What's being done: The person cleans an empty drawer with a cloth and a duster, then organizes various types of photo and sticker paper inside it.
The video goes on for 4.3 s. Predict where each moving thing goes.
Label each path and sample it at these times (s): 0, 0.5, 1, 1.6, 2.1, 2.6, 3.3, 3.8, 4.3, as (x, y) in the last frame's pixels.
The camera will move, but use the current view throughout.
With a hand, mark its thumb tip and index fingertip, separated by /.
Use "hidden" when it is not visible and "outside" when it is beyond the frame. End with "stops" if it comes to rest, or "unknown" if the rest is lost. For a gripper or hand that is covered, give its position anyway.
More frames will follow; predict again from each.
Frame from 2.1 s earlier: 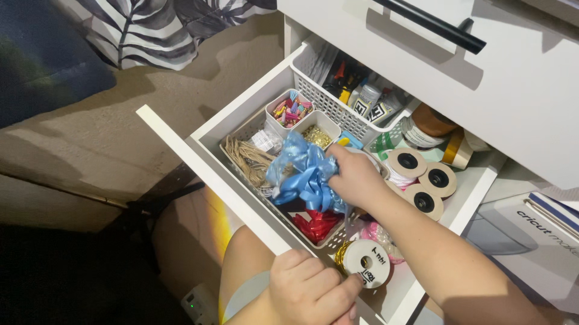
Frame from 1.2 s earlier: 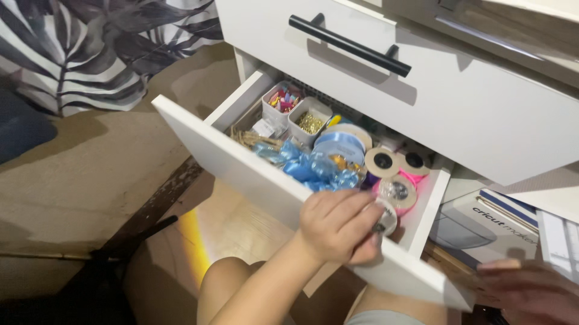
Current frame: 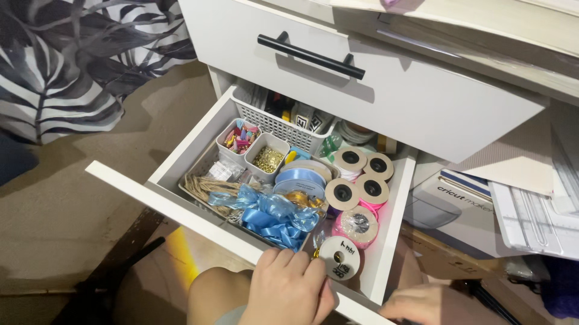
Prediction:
white drawer of ribbons and craft supplies: (280, 199) (263, 206) (278, 176) (321, 149) (353, 145) hidden hidden hidden hidden
empty white drawer with black handle: (330, 72) (330, 72) (330, 72) (330, 72) (331, 73) (328, 44) (254, 130) (255, 157) (257, 155)
left hand: (328, 288)/(315, 280) (332, 287)/(312, 290) (342, 255)/(336, 258) (384, 161)/(386, 134) (309, 89)/(310, 85) (273, 63)/(309, 65) outside outside outside
right hand: outside (369, 299)/(351, 257) (384, 312)/(394, 245) (359, 191)/(371, 176) unknown

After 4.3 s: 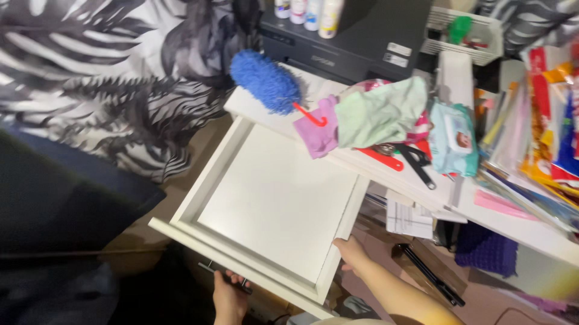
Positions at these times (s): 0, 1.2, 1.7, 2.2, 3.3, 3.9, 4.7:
right hand: (336, 245)/(335, 243) (338, 249)/(335, 243) (346, 238)/(355, 218) (528, 186)/(524, 179) outside outside outside

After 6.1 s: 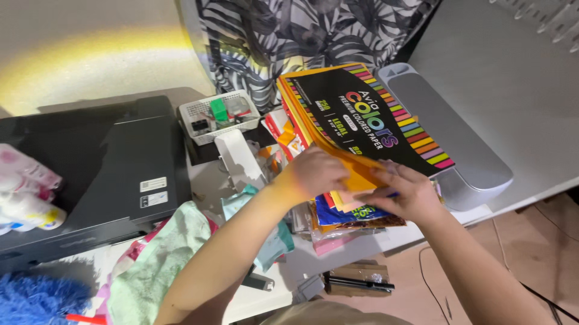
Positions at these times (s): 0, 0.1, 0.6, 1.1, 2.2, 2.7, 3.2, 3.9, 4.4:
left hand: (348, 198)/(346, 182) (358, 186)/(355, 174) (355, 220)/(350, 196) (363, 186)/(359, 183) (348, 214)/(347, 193) (351, 201)/(347, 193) (349, 198)/(339, 202) (347, 201)/(339, 204) (348, 212)/(338, 201)
right hand: (366, 203)/(371, 177) (362, 203)/(370, 177) (372, 184)/(372, 171) (364, 200)/(376, 166) (381, 170)/(396, 146) (375, 173)/(391, 148) (364, 195)/(368, 174) (380, 174)/(378, 168) (366, 198)/(369, 168)

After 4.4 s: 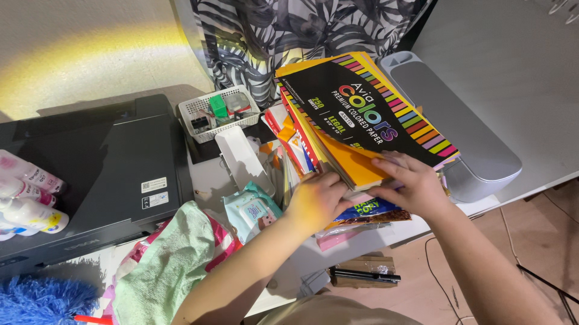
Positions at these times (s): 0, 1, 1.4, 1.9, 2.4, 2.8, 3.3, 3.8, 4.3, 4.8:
stack of Avia colored paper: (360, 117) (361, 107) (359, 113) (355, 112) (355, 110) (354, 107) (356, 111) (358, 106) (362, 143) (363, 172)
left hand: (353, 210)/(343, 199) (318, 156)/(332, 168) (324, 148)/(333, 152) (336, 155)/(326, 157) (329, 177)/(330, 175) (334, 185)/(326, 171) (345, 190)/(310, 144) (334, 152)/(313, 147) (334, 151)/(336, 148) (320, 180)/(325, 172)
right hand: (371, 195)/(374, 165) (384, 174)/(395, 149) (365, 192)/(369, 168) (359, 197)/(359, 165) (360, 192)/(363, 161) (369, 180)/(370, 154) (361, 191)/(365, 161) (371, 171)/(378, 148) (371, 225)/(369, 192) (440, 190)/(418, 203)

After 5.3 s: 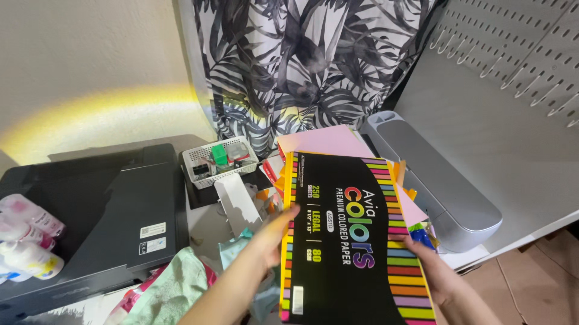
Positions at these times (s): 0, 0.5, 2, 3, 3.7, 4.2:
stack of Avia colored paper: (351, 237) (350, 218) (407, 145) (398, 113) (382, 156) (222, 168)
left hand: (301, 212)/(308, 216) (311, 213)/(283, 188) (366, 139)/(340, 105) (358, 131)/(331, 104) (323, 156)/(318, 146) (169, 160)/(175, 164)
right hand: (406, 242)/(389, 249) (398, 240)/(395, 221) (426, 141)/(432, 128) (430, 126)/(451, 112) (423, 177)/(427, 174) (252, 148)/(244, 149)

